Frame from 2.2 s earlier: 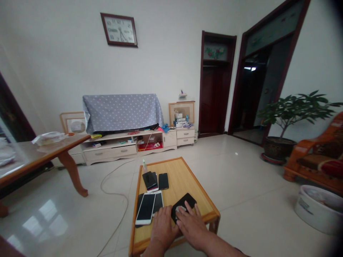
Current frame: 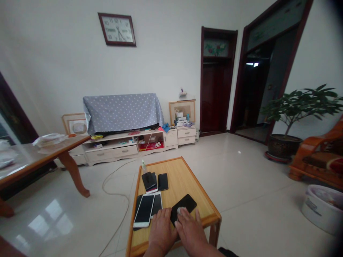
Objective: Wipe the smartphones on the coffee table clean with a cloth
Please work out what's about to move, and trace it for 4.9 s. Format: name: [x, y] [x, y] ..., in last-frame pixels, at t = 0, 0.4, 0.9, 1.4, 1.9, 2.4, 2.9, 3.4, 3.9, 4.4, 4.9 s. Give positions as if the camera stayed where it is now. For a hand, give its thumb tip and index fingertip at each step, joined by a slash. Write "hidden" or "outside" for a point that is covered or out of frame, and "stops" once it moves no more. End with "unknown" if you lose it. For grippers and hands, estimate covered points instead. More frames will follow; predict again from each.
small white cloth wipe: [181, 211] [184, 206] [176, 209] [172, 212] [171, 210] [177, 203] [183, 198] [185, 195] [185, 198] [179, 214] [171, 210]
left hand: [174, 225]/[172, 211] [176, 224]/[172, 212] [173, 224]/[173, 213] [171, 223]/[170, 210] [171, 222]/[168, 207] [174, 224]/[170, 208] [176, 224]/[170, 207] [176, 224]/[170, 207] [175, 222]/[170, 207] [175, 223]/[170, 207] [170, 221]/[167, 203]
right hand: [181, 219]/[177, 213] [182, 214]/[179, 210] [177, 215]/[174, 211] [174, 216]/[170, 212] [173, 215]/[167, 210] [178, 210]/[174, 205] [182, 207]/[179, 201] [182, 202]/[180, 197] [185, 204]/[184, 200] [180, 221]/[176, 216] [171, 217]/[166, 213]

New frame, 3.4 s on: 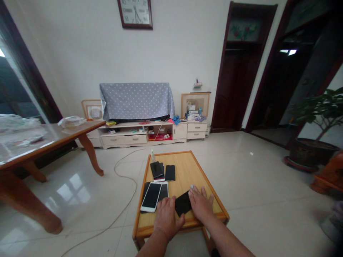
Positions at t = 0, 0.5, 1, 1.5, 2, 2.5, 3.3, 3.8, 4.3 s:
small white cloth wipe: [192, 188] [193, 192] [185, 206] [178, 201] [178, 199] [189, 202] [194, 196] [185, 198] [177, 200]
left hand: [181, 215]/[176, 198] [181, 213]/[176, 198] [181, 214]/[176, 197] [176, 211]/[174, 194] [176, 211]/[174, 194] [181, 214]/[176, 197] [181, 214]/[176, 198] [179, 214]/[175, 197] [177, 211]/[175, 197]
right hand: [189, 195]/[187, 190] [192, 198]/[191, 193] [186, 213]/[182, 207] [178, 208]/[173, 203] [176, 205]/[171, 201] [189, 208]/[185, 203] [192, 204]/[189, 199] [185, 204]/[182, 199] [178, 205]/[173, 200]

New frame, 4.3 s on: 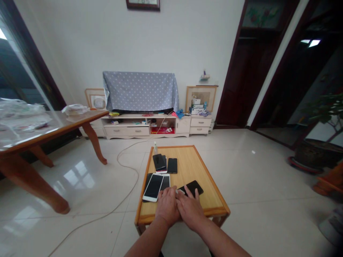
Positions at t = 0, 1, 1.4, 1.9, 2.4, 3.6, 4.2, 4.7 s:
small white cloth wipe: [180, 192] [197, 183] [199, 184] [201, 188] [201, 187] [195, 194] [190, 198] [185, 204]
right hand: [180, 197]/[175, 191] [199, 184]/[198, 184] [203, 185]/[202, 187] [206, 187]/[206, 191] [207, 187]/[206, 190] [201, 196]/[200, 200] [194, 200]/[193, 205] [191, 206]/[190, 207]

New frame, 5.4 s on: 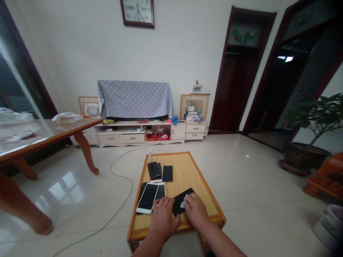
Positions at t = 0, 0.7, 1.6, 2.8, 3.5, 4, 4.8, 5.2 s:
small white cloth wipe: [184, 203] [183, 202] [178, 209] [172, 203] [174, 198] [177, 196] [179, 204] [190, 202]
left hand: [179, 216]/[176, 201] [177, 216]/[173, 197] [177, 216]/[172, 196] [174, 213]/[170, 194] [177, 214]/[172, 197] stops
right hand: [189, 203]/[185, 203] [184, 212]/[179, 210] [182, 212]/[177, 212] [172, 200]/[173, 205] [179, 202]/[175, 200] [180, 203]/[177, 197] [180, 211]/[178, 204] [188, 211]/[186, 204]

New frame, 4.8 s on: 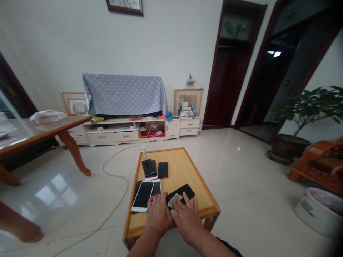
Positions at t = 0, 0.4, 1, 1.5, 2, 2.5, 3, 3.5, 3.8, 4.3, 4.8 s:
small white cloth wipe: [175, 201] [186, 198] [176, 204] [187, 193] [188, 192] [202, 192] [197, 201] [194, 200] [194, 201] [197, 199] [198, 206]
left hand: [170, 211]/[168, 195] [172, 211]/[168, 196] [172, 211]/[168, 197] [173, 207]/[167, 194] [174, 209]/[169, 195] [174, 203]/[175, 201] [177, 208]/[179, 204] [177, 211]/[180, 205] [176, 212]/[180, 206] [177, 212]/[180, 207] [184, 217]/[183, 200]
right hand: [176, 207]/[173, 200] [184, 207]/[182, 199] [177, 213]/[174, 205] [189, 200]/[187, 193] [192, 201]/[188, 192] [207, 189]/[204, 189] [202, 198]/[200, 200] [201, 197]/[198, 199] [203, 198]/[200, 197] [206, 199]/[203, 191] [206, 204]/[203, 199]

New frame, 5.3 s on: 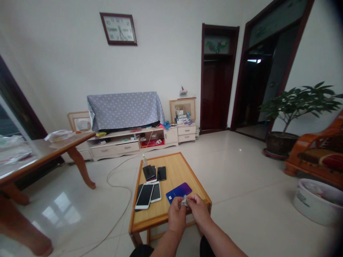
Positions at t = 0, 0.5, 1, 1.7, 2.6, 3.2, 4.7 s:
small white cloth wipe: [184, 201] [183, 199] [184, 189] [180, 185] [171, 191] [167, 188] [181, 191]
left hand: [185, 202]/[186, 202] [178, 206]/[181, 201] [174, 208]/[175, 200] [174, 217]/[171, 199] stops
right hand: [187, 199]/[187, 201] [186, 195]/[185, 198] [187, 187]/[187, 188] [179, 191]/[179, 188] [172, 196]/[171, 191] [167, 190]/[165, 190] [179, 198]/[180, 192]

